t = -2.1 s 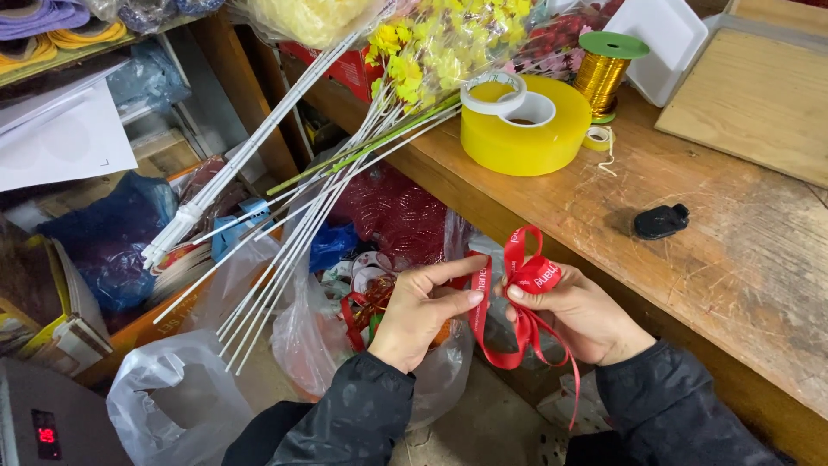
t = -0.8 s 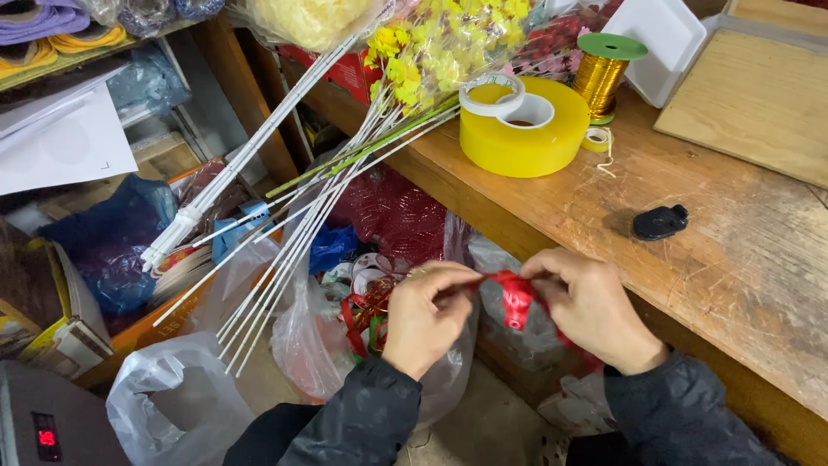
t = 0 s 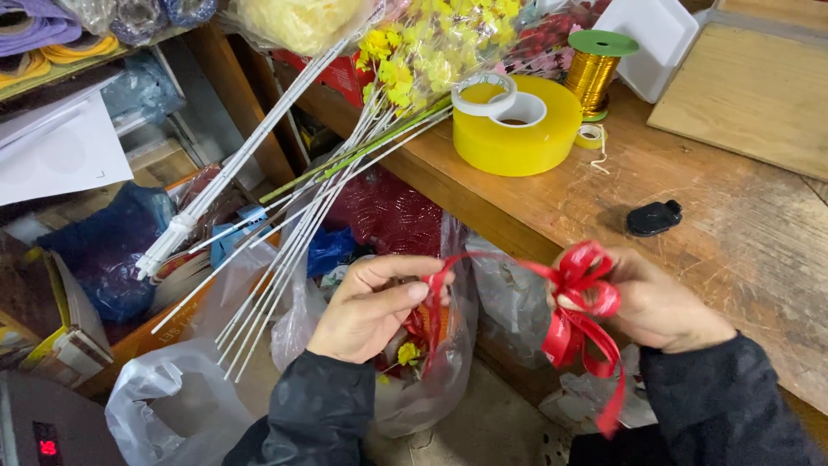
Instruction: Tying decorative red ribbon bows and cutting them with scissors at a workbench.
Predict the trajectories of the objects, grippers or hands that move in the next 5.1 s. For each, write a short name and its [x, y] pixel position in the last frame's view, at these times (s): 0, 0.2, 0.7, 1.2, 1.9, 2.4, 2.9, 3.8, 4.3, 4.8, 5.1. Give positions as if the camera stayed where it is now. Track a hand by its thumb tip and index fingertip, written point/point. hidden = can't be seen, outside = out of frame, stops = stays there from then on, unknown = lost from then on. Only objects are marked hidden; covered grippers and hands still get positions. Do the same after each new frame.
red printed ribbon bow: [576, 295] [550, 291] [518, 295] [510, 295] [573, 245] [609, 263] [539, 291] [512, 297] [509, 303] [495, 334] [559, 310]
left hand: [424, 289]/[440, 264] [463, 303]/[471, 255] [484, 317]/[485, 262] [489, 314]/[489, 261] [469, 291]/[536, 304] [387, 245]/[404, 207] [455, 277]/[431, 266] [489, 309]/[487, 265] [488, 312]/[490, 265] [472, 302]/[484, 310] [436, 305]/[449, 293]
right hand: [564, 303]/[556, 288] [527, 299]/[522, 277] [500, 297]/[494, 277] [496, 292]/[489, 276] [560, 241]/[562, 235] [581, 267]/[588, 255] [513, 298]/[510, 275] [498, 294]/[489, 274] [489, 300]/[486, 283] [527, 298]/[499, 310] [561, 297]/[543, 281]

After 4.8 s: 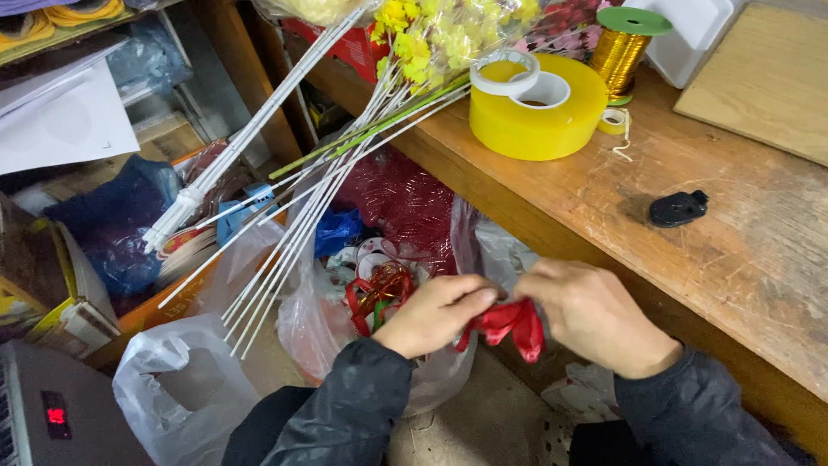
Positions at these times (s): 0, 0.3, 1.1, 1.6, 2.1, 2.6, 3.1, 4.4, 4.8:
red printed ribbon bow: [507, 321] [576, 299] [547, 287] [531, 291] [529, 290] [521, 278] [586, 244] [532, 294] [524, 292]
left hand: [485, 288]/[496, 296] [451, 289]/[465, 277] [482, 305]/[491, 257] [508, 306]/[509, 254] [505, 303]/[509, 254] [491, 290]/[496, 240] [461, 280]/[511, 299] [481, 281]/[483, 265] [488, 288]/[489, 256]
right hand: [541, 286]/[511, 297] [576, 286]/[559, 269] [530, 290]/[519, 272] [514, 292]/[509, 270] [514, 291]/[509, 264] [504, 280]/[502, 248] [572, 241]/[574, 225] [510, 296]/[507, 276] [512, 297]/[504, 273]

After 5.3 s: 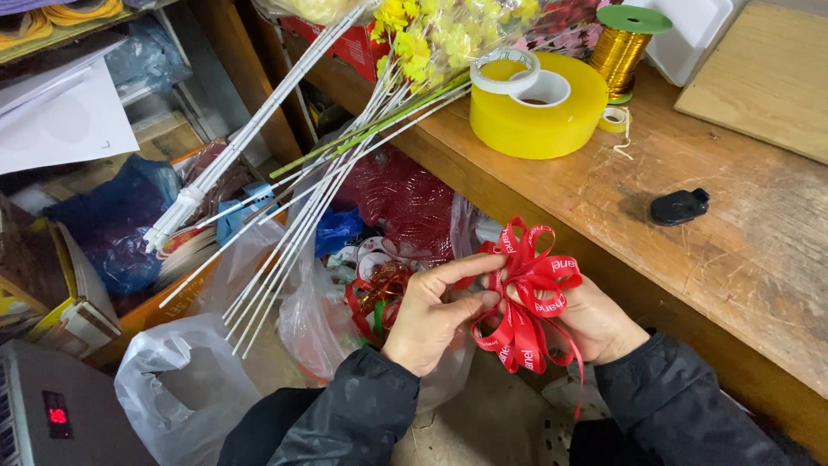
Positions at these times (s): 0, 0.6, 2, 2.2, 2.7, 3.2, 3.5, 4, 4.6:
red printed ribbon bow: [525, 291] [514, 286] [449, 262] [360, 251] [239, 274] [307, 280] [352, 286] [358, 285] [294, 276]
gold twist tie: hidden hidden hidden hidden hidden hidden hidden [371, 284] [311, 295]
tangle of red and gold ribbon: [378, 295] [378, 295] [378, 295] [378, 295] [378, 295] [309, 361] [317, 368] [355, 343] [383, 324]
left hand: [501, 295]/[499, 258] [493, 289]/[486, 244] [439, 267]/[434, 259] [362, 256]/[351, 252] [246, 275]/[235, 275] [314, 286]/[302, 280] [358, 290]/[349, 284] [363, 288]/[356, 281] [303, 275]/[301, 273]
right hand: [505, 287]/[499, 268] [502, 280]/[503, 245] [446, 259]/[467, 227] [436, 261]/[437, 251] [387, 339]/[390, 334] [393, 330]/[394, 341] [373, 299]/[374, 306] [363, 345]/[387, 326] [394, 263]/[392, 256]

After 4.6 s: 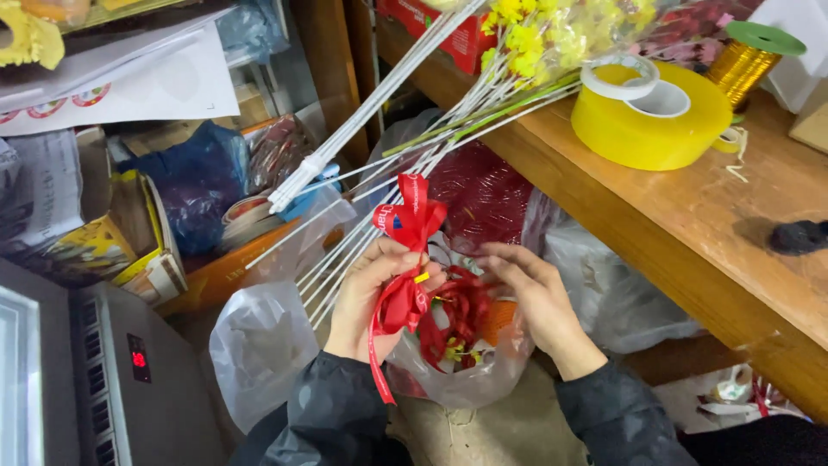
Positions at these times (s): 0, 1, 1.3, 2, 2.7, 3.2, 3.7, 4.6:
red printed ribbon bow: [408, 256] [461, 275] [468, 273] [587, 256] [630, 273] [598, 253] [617, 261] [720, 293]
gold twist tie: [422, 277] [626, 288] [640, 277] [799, 318] [688, 231] [689, 255] [689, 280] [827, 318]
left hand: [418, 256]/[413, 253] [466, 281]/[460, 275] [473, 276]/[465, 275] [591, 266]/[586, 259] [633, 281]/[638, 282] [602, 264]/[611, 257] [616, 270]/[623, 266] [727, 307]/[735, 303]
right hand: [491, 257]/[483, 250] [655, 286]/[641, 276] [684, 272]/[671, 261] outside outside outside unknown

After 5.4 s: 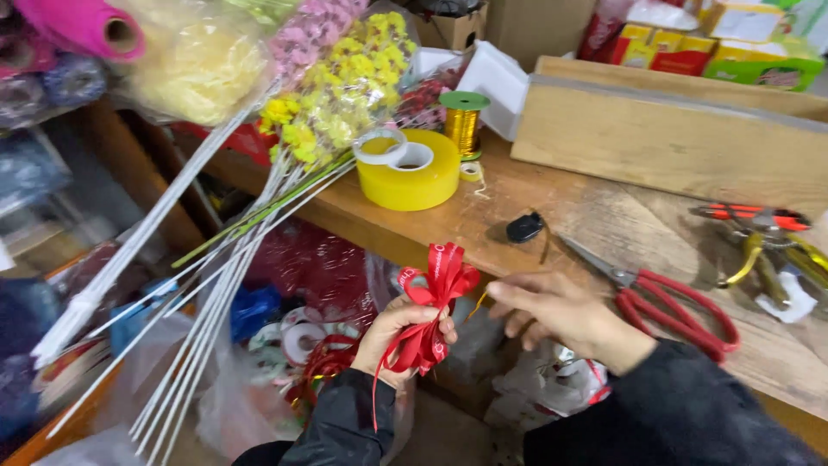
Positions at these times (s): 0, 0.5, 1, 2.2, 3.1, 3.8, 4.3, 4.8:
red printed ribbon bow: [430, 308] [336, 346] [344, 344] [373, 330] [371, 339] [374, 338] [375, 343] [376, 349]
gold twist tie: [479, 304] [407, 333] [374, 330] [341, 343] [378, 336] [388, 334] stops
left hand: [435, 315]/[438, 305] [342, 343]/[332, 343] [350, 339]/[347, 337] [360, 354]/[367, 346] [364, 347]/[373, 332] [380, 346]/[374, 329] [384, 339]/[382, 319] [379, 339]/[385, 322]
right hand: [494, 295]/[489, 298] [423, 328]/[420, 334] [386, 327]/[376, 334] [367, 351]/[351, 327] [391, 341]/[383, 336] [395, 327]/[388, 335] [405, 321]/[400, 327] [398, 346]/[391, 341]

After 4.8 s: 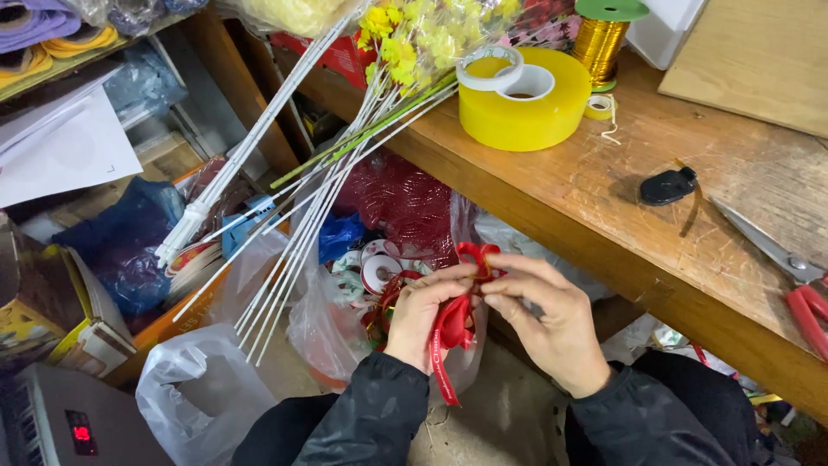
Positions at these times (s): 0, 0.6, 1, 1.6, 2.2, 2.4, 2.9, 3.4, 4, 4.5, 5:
red printed ribbon bow: [463, 295] [491, 311] [519, 263] [535, 283] [493, 293] [509, 281] [484, 296] [493, 294] [476, 271] [528, 271] [495, 290]
gold twist tie: [481, 278] [513, 268] [528, 286] [518, 288] [508, 289] [524, 304] [523, 292] [523, 281] [486, 265] [529, 271] [499, 290]
left hand: [467, 285]/[474, 268] [501, 297]/[506, 283] [509, 303]/[524, 304] [504, 308]/[516, 306] [503, 293]/[488, 285] [510, 295]/[496, 294] [492, 288]/[474, 289] [502, 287]/[488, 283] [479, 275]/[471, 274] [510, 284]/[473, 258] [504, 297]/[494, 278]
right hand: [491, 298]/[483, 291] [507, 283]/[506, 288] [528, 276]/[535, 261] [525, 290]/[541, 294] [507, 293]/[504, 286] [521, 281]/[516, 288] [505, 306]/[501, 287] [525, 278]/[516, 273] [538, 276]/[541, 257] [536, 281]/[535, 269] [544, 278]/[543, 264]

